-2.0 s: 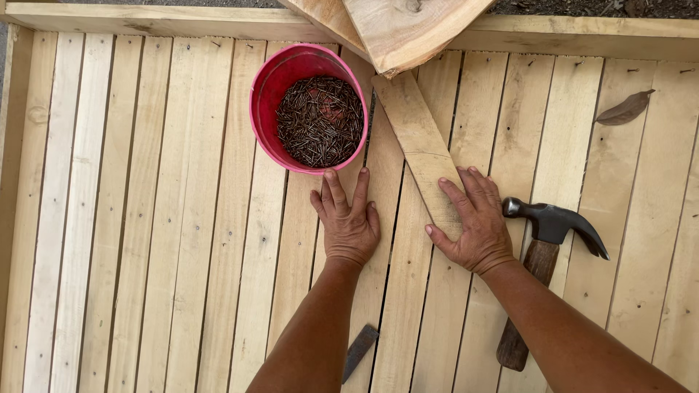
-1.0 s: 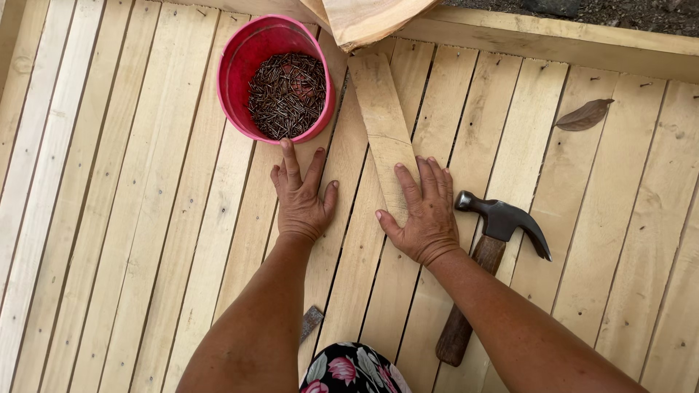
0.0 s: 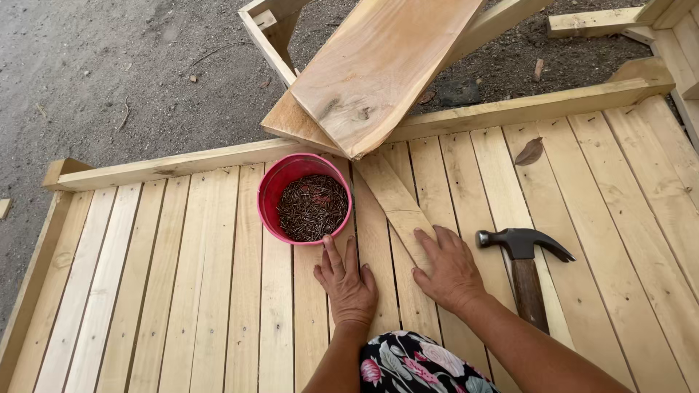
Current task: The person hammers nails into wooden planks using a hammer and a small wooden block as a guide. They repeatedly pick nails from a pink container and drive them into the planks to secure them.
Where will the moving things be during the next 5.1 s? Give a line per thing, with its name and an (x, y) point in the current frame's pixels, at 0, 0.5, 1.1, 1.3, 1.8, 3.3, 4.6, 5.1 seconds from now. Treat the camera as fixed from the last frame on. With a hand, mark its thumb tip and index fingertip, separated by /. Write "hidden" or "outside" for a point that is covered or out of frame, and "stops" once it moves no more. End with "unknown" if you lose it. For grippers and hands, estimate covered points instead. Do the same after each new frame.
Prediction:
pointed wooden block: (400, 210) (400, 210) (400, 210) (400, 210) (400, 210) (417, 215) (535, 193) (544, 194)
wide pinkish wooden plank: (388, 60) (388, 60) outside outside (388, 9) outside stops
orange-tan wooden plank: (293, 120) (293, 120) (292, 120) (289, 123) (266, 102) (243, 87) stops
left hand: (365, 267)/(351, 238) (361, 229)/(344, 201) (342, 127)/(302, 140) (347, 128)/(307, 137) (324, 106)/(285, 118) (412, 212)/(379, 199) (505, 193)/(471, 190) (505, 195)/(475, 195)
right hand: (415, 269)/(419, 228) (421, 266)/(414, 238) (390, 139)/(395, 149) (384, 126)/(385, 132) (358, 113)/(358, 126) (410, 252)/(417, 217) (508, 206)/(488, 207) (520, 194)/(503, 170)

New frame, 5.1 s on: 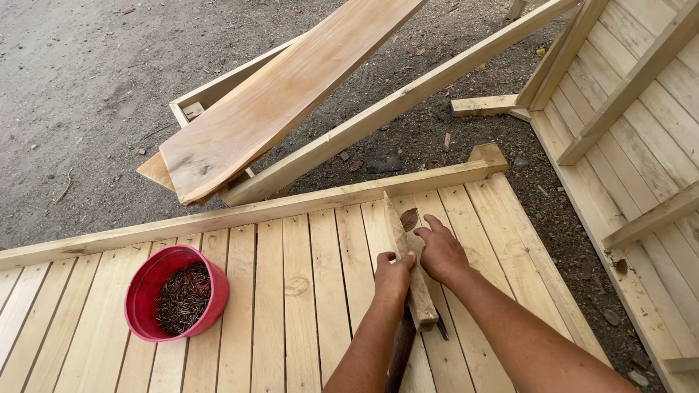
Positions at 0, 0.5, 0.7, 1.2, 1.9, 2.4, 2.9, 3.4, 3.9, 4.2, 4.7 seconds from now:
pointed wooden block: (408, 260) (409, 258) (417, 264) (481, 279) (469, 259) (467, 247) (461, 238) (458, 209) (461, 190) (456, 186) (457, 199)
claw hammer: (403, 341) (403, 341) (403, 341) (403, 341) (403, 341) (431, 334) (423, 328) (438, 313) (488, 291) (525, 254) (528, 262)
dry brown leaf: (408, 219) (458, 222) (478, 223) (528, 226) hidden hidden hidden hidden hidden hidden hidden
left hand: (412, 255)/(392, 255) (415, 257)/(394, 255) (420, 257)/(405, 258) (465, 257)/(465, 264) (452, 235)/(458, 249) (456, 215)/(451, 227) (453, 216)/(445, 226) (455, 193)/(431, 184) (465, 177)/(419, 153) (458, 179)/(428, 156) (463, 213)/(429, 169)
right hand: (431, 252)/(416, 230) (414, 247)/(407, 231) (422, 248)/(419, 244) (516, 239)/(520, 225) (478, 258)/(475, 257) (394, 320)/(410, 335) (378, 314)/(395, 340) (413, 306)/(417, 310) (455, 293)/(459, 295) (490, 276)/(502, 265) (493, 281)/(498, 289)

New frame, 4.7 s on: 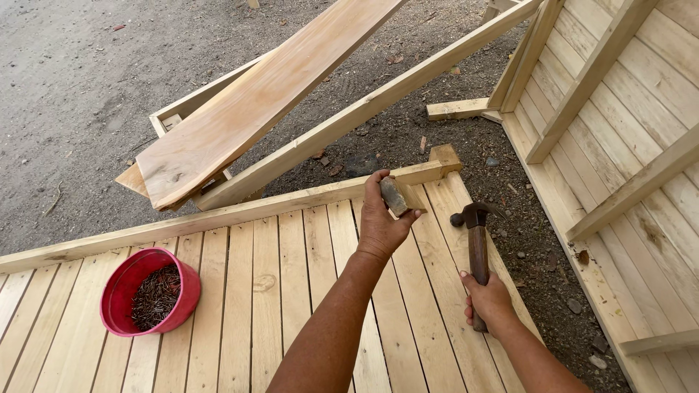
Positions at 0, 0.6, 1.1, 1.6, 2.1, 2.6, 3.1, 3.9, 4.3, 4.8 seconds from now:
pointed wooden block: (402, 196) (411, 184) (421, 180) (424, 177) (429, 175) (429, 175) (430, 175) (430, 179) (420, 179) (410, 164)
claw hammer: (477, 253) (468, 229) (468, 243) (469, 199) (472, 200) (468, 198) (469, 193) (463, 193) (467, 216) (466, 235)
left hand: (424, 211)/(391, 171) (426, 203)/(408, 155) (437, 199)/(415, 148) (440, 196)/(418, 147) (444, 198)/(421, 144) (442, 196)/(420, 144) (444, 197)/(422, 142) (441, 201)/(425, 150) (435, 200)/(417, 147) (427, 185)/(407, 131)
right hand: (461, 276)/(467, 284) (458, 265)/(471, 271) (461, 276)/(473, 280) (459, 234)/(471, 236) (460, 236)/(472, 240) (459, 233)/(470, 234) (461, 231)/(472, 231) (464, 230)/(475, 231) (467, 249)/(476, 254) (462, 267)/(471, 271)

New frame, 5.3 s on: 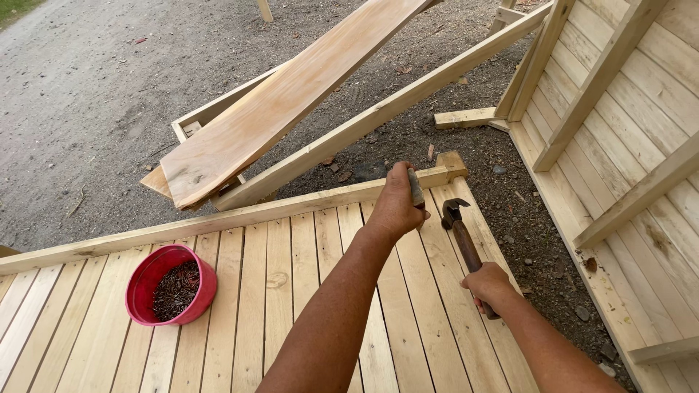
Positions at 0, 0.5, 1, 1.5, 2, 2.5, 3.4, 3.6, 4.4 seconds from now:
pointed wooden block: (416, 192) (410, 192) (411, 195) (417, 202) (419, 203) (419, 197) (419, 195) (419, 198) (439, 168)
claw hammer: (465, 247) (458, 226) (453, 207) (457, 213) (461, 212) (463, 206) (468, 203) (467, 204) (484, 210)
left hand: (432, 217)/(414, 165) (428, 213)/(406, 175) (428, 209)/(405, 170) (431, 209)/(411, 171) (432, 213)/(413, 173) (433, 213)/(412, 171) (434, 214)/(413, 172) (433, 216)/(415, 175) (463, 174)/(425, 167)
right hand: (464, 284)/(474, 284) (456, 264)/(467, 260) (448, 252)/(461, 238) (465, 255)/(472, 235) (468, 260)/(477, 239) (468, 252)/(477, 233) (468, 248)/(484, 246) stops

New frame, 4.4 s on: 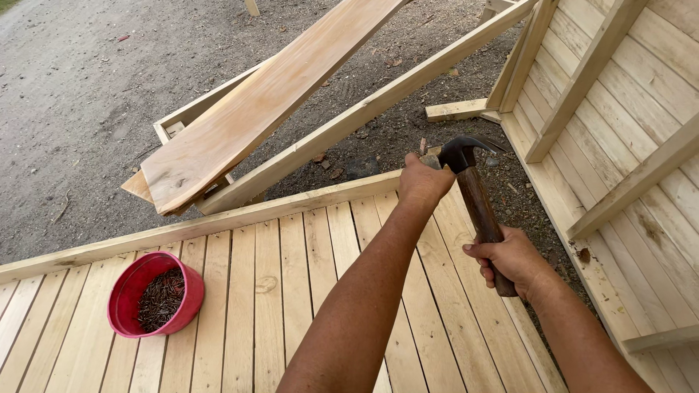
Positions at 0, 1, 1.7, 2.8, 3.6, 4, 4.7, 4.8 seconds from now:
pointed wooden block: (430, 164) (400, 184) (400, 186) (402, 185) (403, 187) (410, 189) stops
claw hammer: (476, 205) (451, 248) (443, 254) (450, 292) (470, 239) (454, 246) (443, 204) (447, 206)
left hand: (454, 169)/(416, 163) (403, 174)/(378, 162) (404, 173)/(377, 162) (403, 169)/(380, 162) (419, 168)/(384, 161) (430, 210)/(407, 169) (423, 206)/(402, 169) (424, 207)/(402, 169)
right hand: (465, 248)/(477, 247) (449, 283)/(456, 282) (451, 295)/(455, 291) (430, 319)/(439, 327) (454, 280)/(465, 285) (438, 286)/(451, 290) (447, 249)/(458, 235) (447, 252)/(462, 236)

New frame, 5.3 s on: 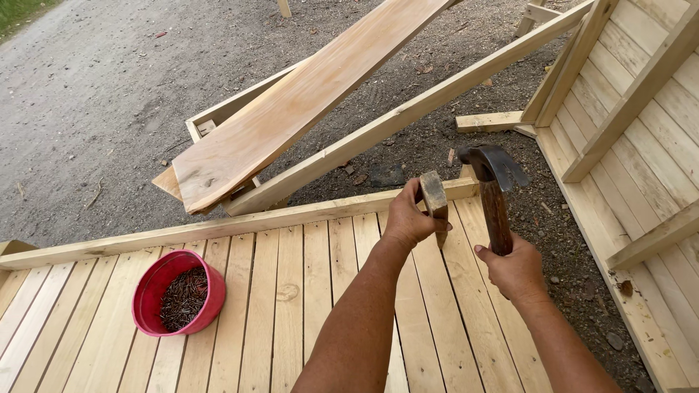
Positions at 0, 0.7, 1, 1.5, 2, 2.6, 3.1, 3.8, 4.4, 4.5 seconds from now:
pointed wooden block: (435, 202) (439, 203) (438, 201) (438, 202) (438, 201) (446, 205) (463, 212) (399, 203) stops
claw hammer: (495, 210) (478, 225) (490, 212) (486, 220) (478, 229) (478, 249) (476, 263) (476, 258) stops
left hand: (455, 229)/(434, 185) (459, 231)/(438, 187) (457, 230)/(437, 186) (459, 229)/(437, 184) (459, 229)/(437, 183) (462, 229)/(444, 184) (487, 250)/(465, 199) (428, 231)/(402, 183) (419, 246)/(398, 188) (419, 242)/(400, 189)
right hand: (476, 249)/(487, 256) (467, 262)/(477, 265) (480, 249)/(490, 255) (474, 253)/(486, 258) (469, 262)/(479, 264) (474, 282)/(482, 289) (476, 295)/(480, 300) stops

